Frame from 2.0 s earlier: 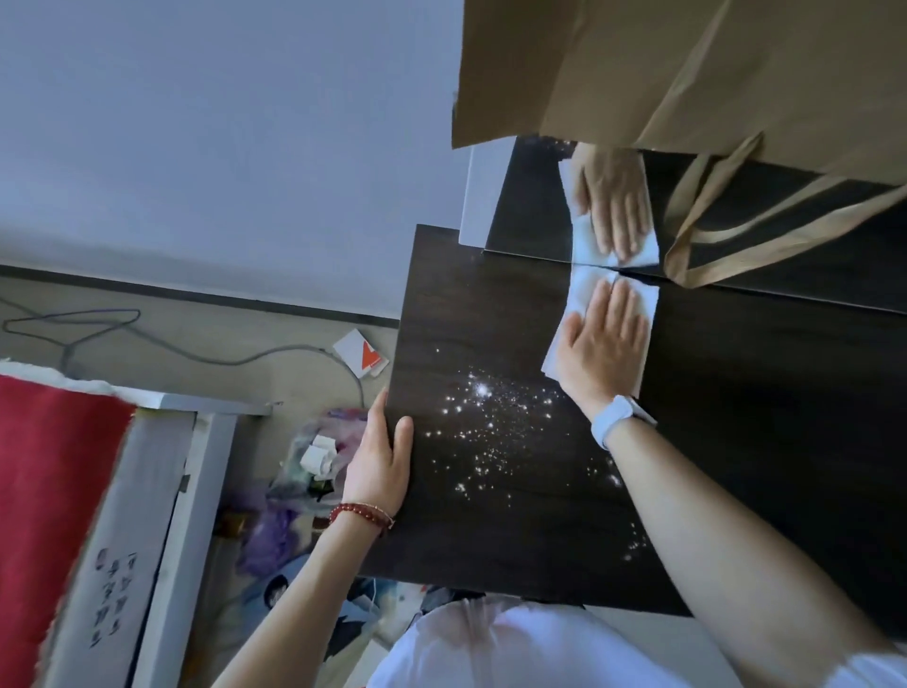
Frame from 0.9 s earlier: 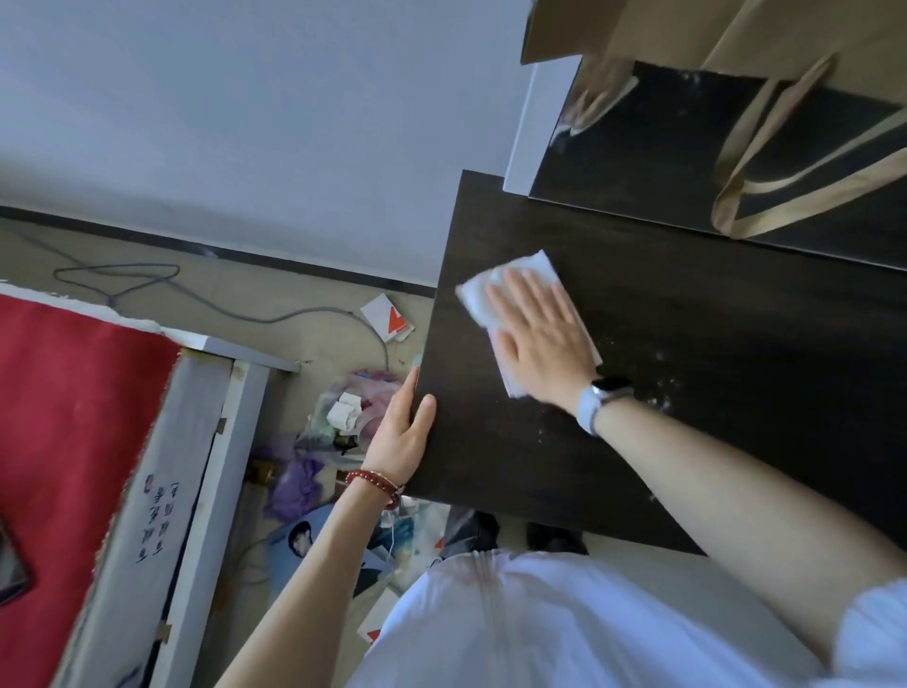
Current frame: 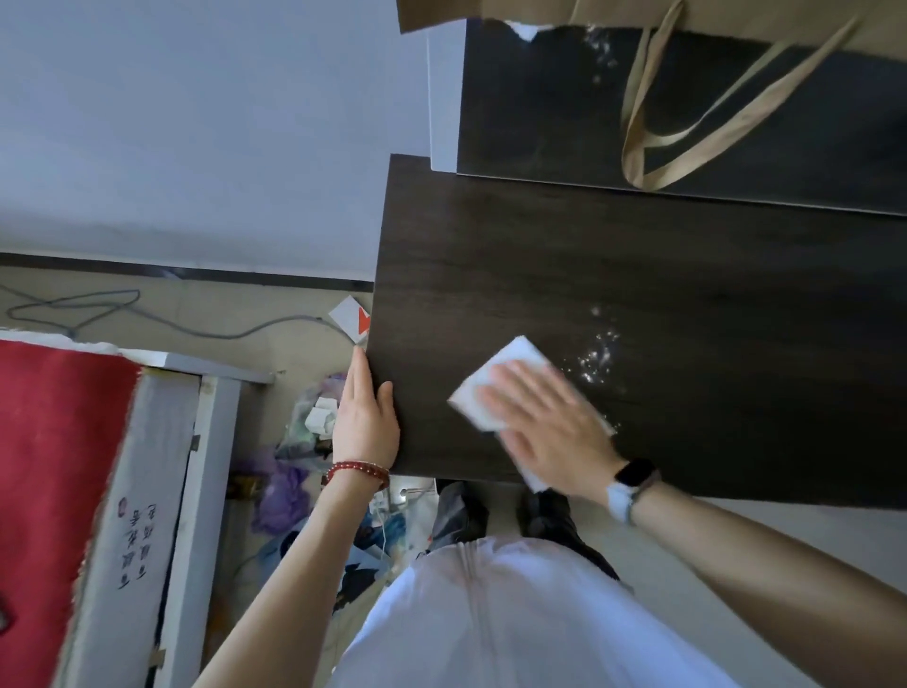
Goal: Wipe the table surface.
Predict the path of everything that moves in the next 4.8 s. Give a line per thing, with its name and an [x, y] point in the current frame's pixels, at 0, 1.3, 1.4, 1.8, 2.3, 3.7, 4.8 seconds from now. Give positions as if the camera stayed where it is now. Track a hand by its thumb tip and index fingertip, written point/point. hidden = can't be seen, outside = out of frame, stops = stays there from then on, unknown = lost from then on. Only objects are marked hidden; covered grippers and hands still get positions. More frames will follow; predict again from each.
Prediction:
white wet wipe: [516, 400] [630, 405] [678, 370] [526, 366] [415, 348] outside outside
left hand: [385, 378]/[355, 339] [385, 380]/[359, 345] [387, 380]/[361, 345] [384, 379]/[358, 342] [332, 355]/[341, 324] [798, 488]/[765, 439] outside
right hand: [505, 423]/[488, 378] [600, 399]/[620, 362] [657, 362]/[690, 343] [505, 377]/[514, 333] [394, 368]/[393, 325] outside outside

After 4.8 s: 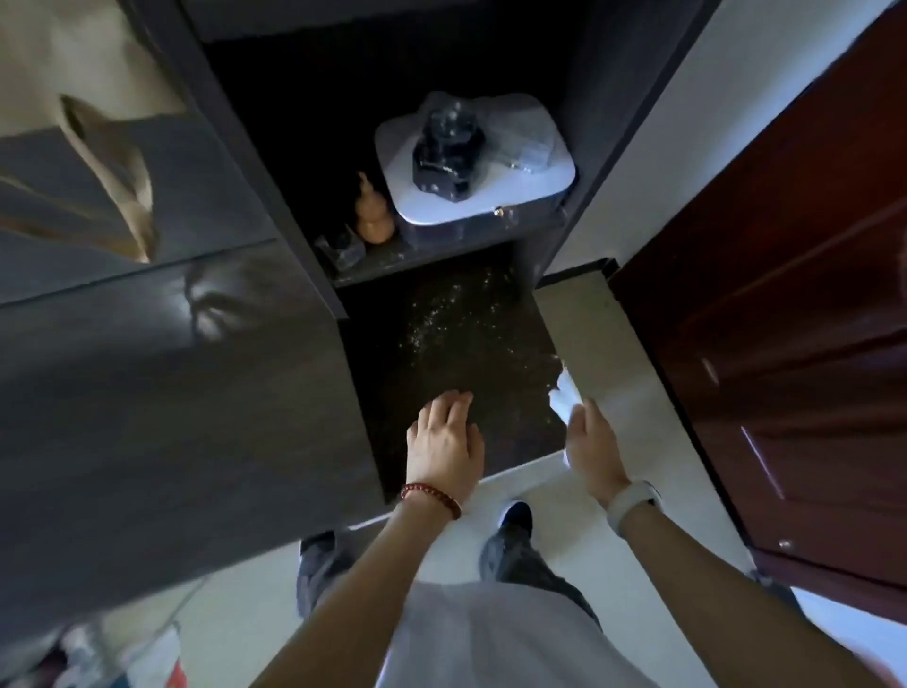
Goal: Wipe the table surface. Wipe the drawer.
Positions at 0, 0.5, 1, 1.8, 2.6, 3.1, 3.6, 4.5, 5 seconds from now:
white wet wipe: [565, 397] [518, 429] [515, 429] [411, 383] [452, 468] [466, 453] [456, 427] [479, 411] [484, 390]
left hand: [472, 419]/[465, 387] [470, 466]/[439, 441] [465, 464]/[434, 438] [444, 518]/[415, 490] [422, 538]/[399, 518] [480, 447]/[446, 422] [477, 419]/[438, 397] [498, 410]/[474, 383] [503, 390]/[482, 355]
right hand: [574, 403]/[571, 406] [521, 460]/[500, 430] [513, 458]/[490, 433] [401, 418]/[382, 388] [458, 505]/[424, 486] [554, 394]/[544, 369] [568, 402]/[566, 376] [562, 418]/[552, 387] [530, 403]/[536, 370]

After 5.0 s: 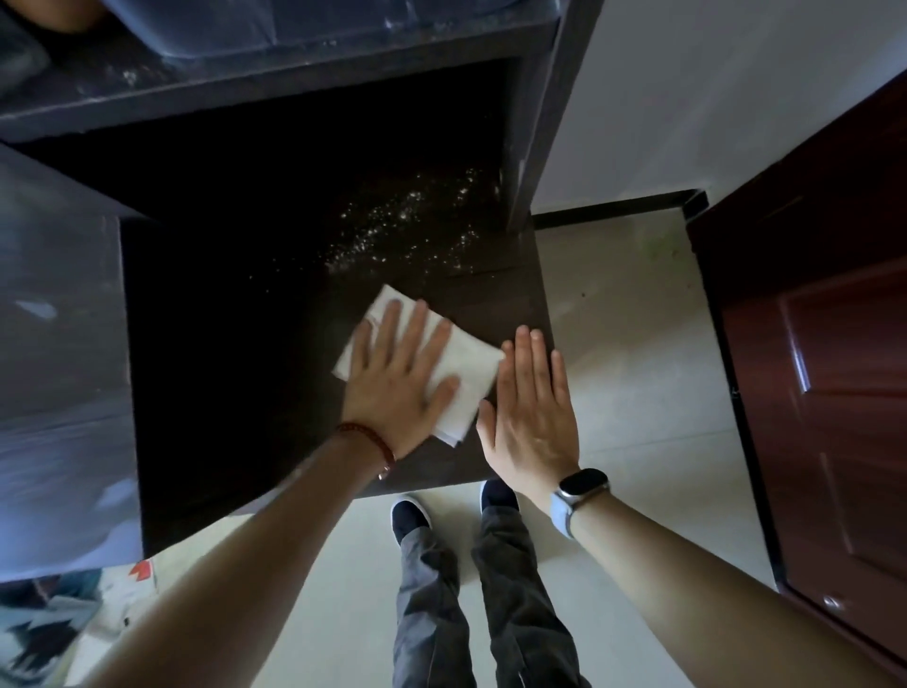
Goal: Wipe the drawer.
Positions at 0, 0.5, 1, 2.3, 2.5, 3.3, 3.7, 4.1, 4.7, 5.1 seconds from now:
white wet wipe: [421, 363] [326, 283] [351, 274] [324, 302] [368, 308] [379, 232] [447, 203] [379, 204] [473, 243] [473, 167]
left hand: [449, 369]/[432, 309] [347, 278]/[304, 233] [380, 271]/[347, 221] [349, 296]/[291, 280] [408, 315]/[364, 260] [425, 238]/[384, 180] [490, 209]/[482, 150] [417, 195]/[374, 149] [499, 249]/[495, 204] [501, 212]/[485, 142]
right hand: [489, 395]/[514, 346] [485, 397]/[512, 342] [487, 395]/[513, 343] [488, 397]/[513, 343] [486, 396]/[512, 342] [478, 395]/[498, 344] [479, 386]/[490, 337] stops

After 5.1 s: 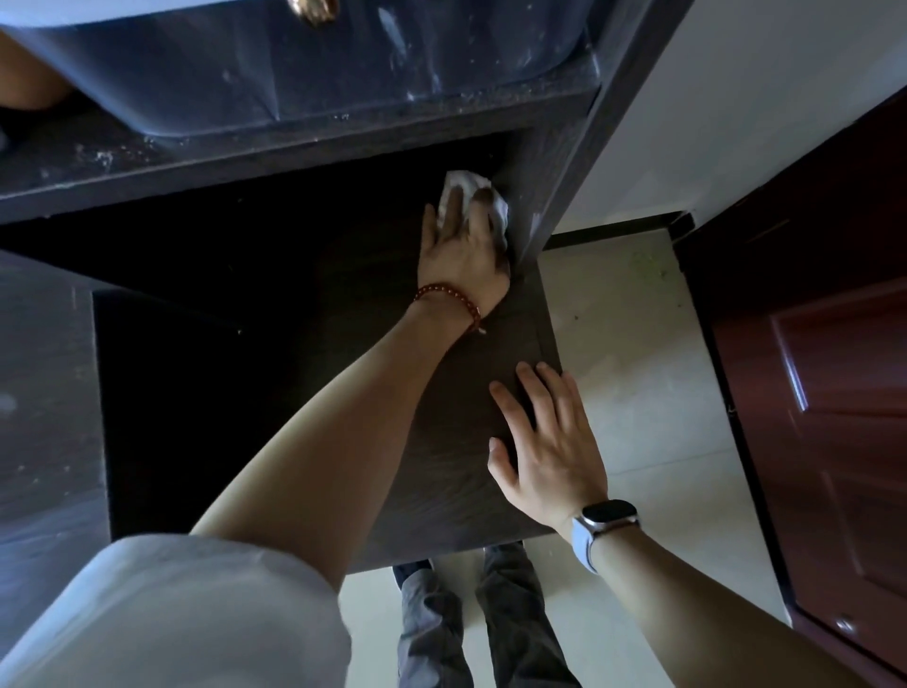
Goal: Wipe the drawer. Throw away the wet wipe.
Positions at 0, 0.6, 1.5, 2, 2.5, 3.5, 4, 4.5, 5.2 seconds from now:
white wet wipe: [473, 210] [485, 250] [420, 220] [301, 232] [381, 245] [361, 373] [352, 431] [485, 508] outside
left hand: [504, 256]/[485, 185] [517, 273]/[492, 198] [438, 230]/[416, 177] [325, 243]/[268, 199] [418, 260]/[394, 201] [394, 398]/[359, 342] [385, 462]/[326, 410] [448, 542]/[463, 515] outside
right hand: [496, 433]/[500, 384] [496, 433]/[501, 385] [500, 430]/[501, 384] [499, 428]/[501, 384] [498, 427]/[500, 383] [501, 429]/[502, 384] [501, 429]/[502, 384] [507, 466]/[488, 432] outside

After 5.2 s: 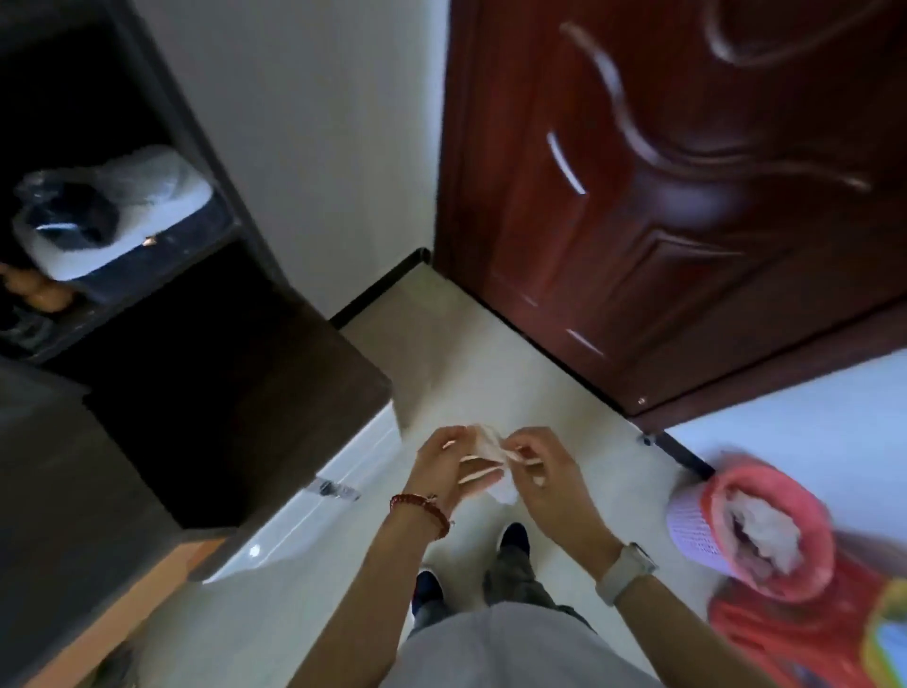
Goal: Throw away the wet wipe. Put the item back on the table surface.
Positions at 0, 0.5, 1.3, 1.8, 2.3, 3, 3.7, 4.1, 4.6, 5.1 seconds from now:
white wet wipe: [492, 458] [805, 600] [824, 536] [824, 536] hidden hidden hidden hidden hidden hidden
black perfume bottle with clear cap: [68, 213] [68, 213] [68, 213] [68, 213] [68, 213] [68, 213] [70, 199] [86, 260] [65, 443] [65, 464]
small clear plastic case: [142, 177] [142, 177] [142, 177] [142, 177] [142, 177] [142, 177] [131, 179] [130, 202] [263, 383] [249, 403]
left hand: [478, 429]/[481, 437] [858, 521]/[906, 602] [804, 510]/[803, 482] [844, 460]/[815, 429] [546, 609]/[487, 563] [37, 355]/outside [112, 211]/outside [123, 269]/[48, 251] [109, 433]/[32, 440] [112, 450]/[35, 463]
right hand: [506, 457]/[502, 447] [877, 607]/[878, 592] [850, 549]/[848, 531] outside/[878, 474] [651, 466]/[614, 462] [180, 277]/[151, 257] [177, 238]/[150, 192] [177, 249]/[156, 201] [304, 395]/[286, 382] [307, 381]/[251, 392]

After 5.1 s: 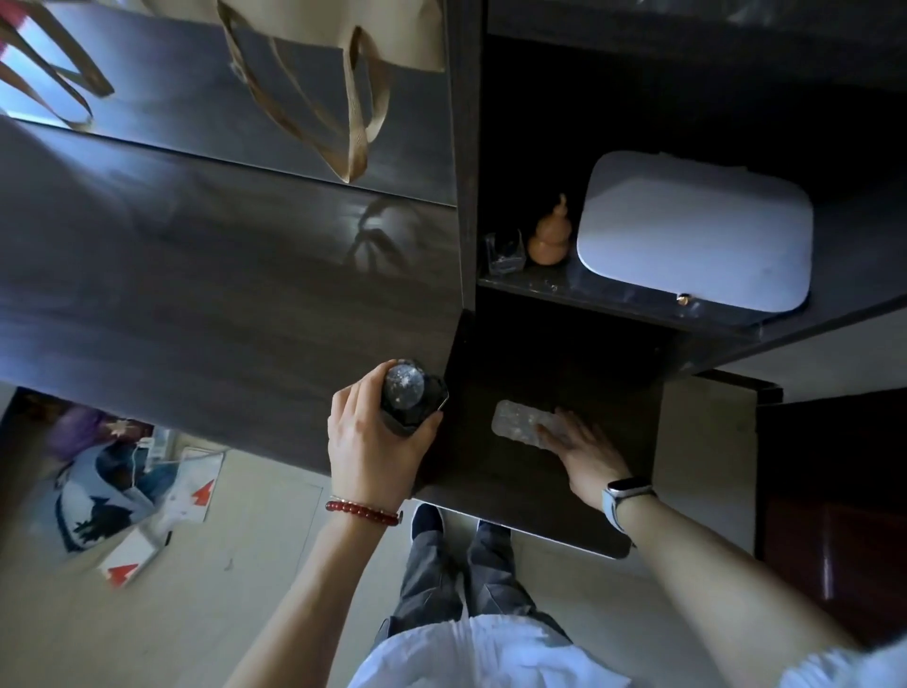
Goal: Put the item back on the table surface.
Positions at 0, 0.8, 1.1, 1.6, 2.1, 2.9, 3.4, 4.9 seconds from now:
black perfume bottle with clear cap: [410, 396] [5, 443] outside outside outside outside outside hidden
left hand: [438, 410]/[397, 364] [88, 438]/[8, 407] outside outside outside outside [1, 173]/[9, 134] [652, 333]/[746, 200]
right hand: [581, 458]/[536, 410] [199, 407]/[214, 391] [22, 376]/[25, 349] outside outside outside [11, 210]/[43, 193] [686, 369]/[735, 292]

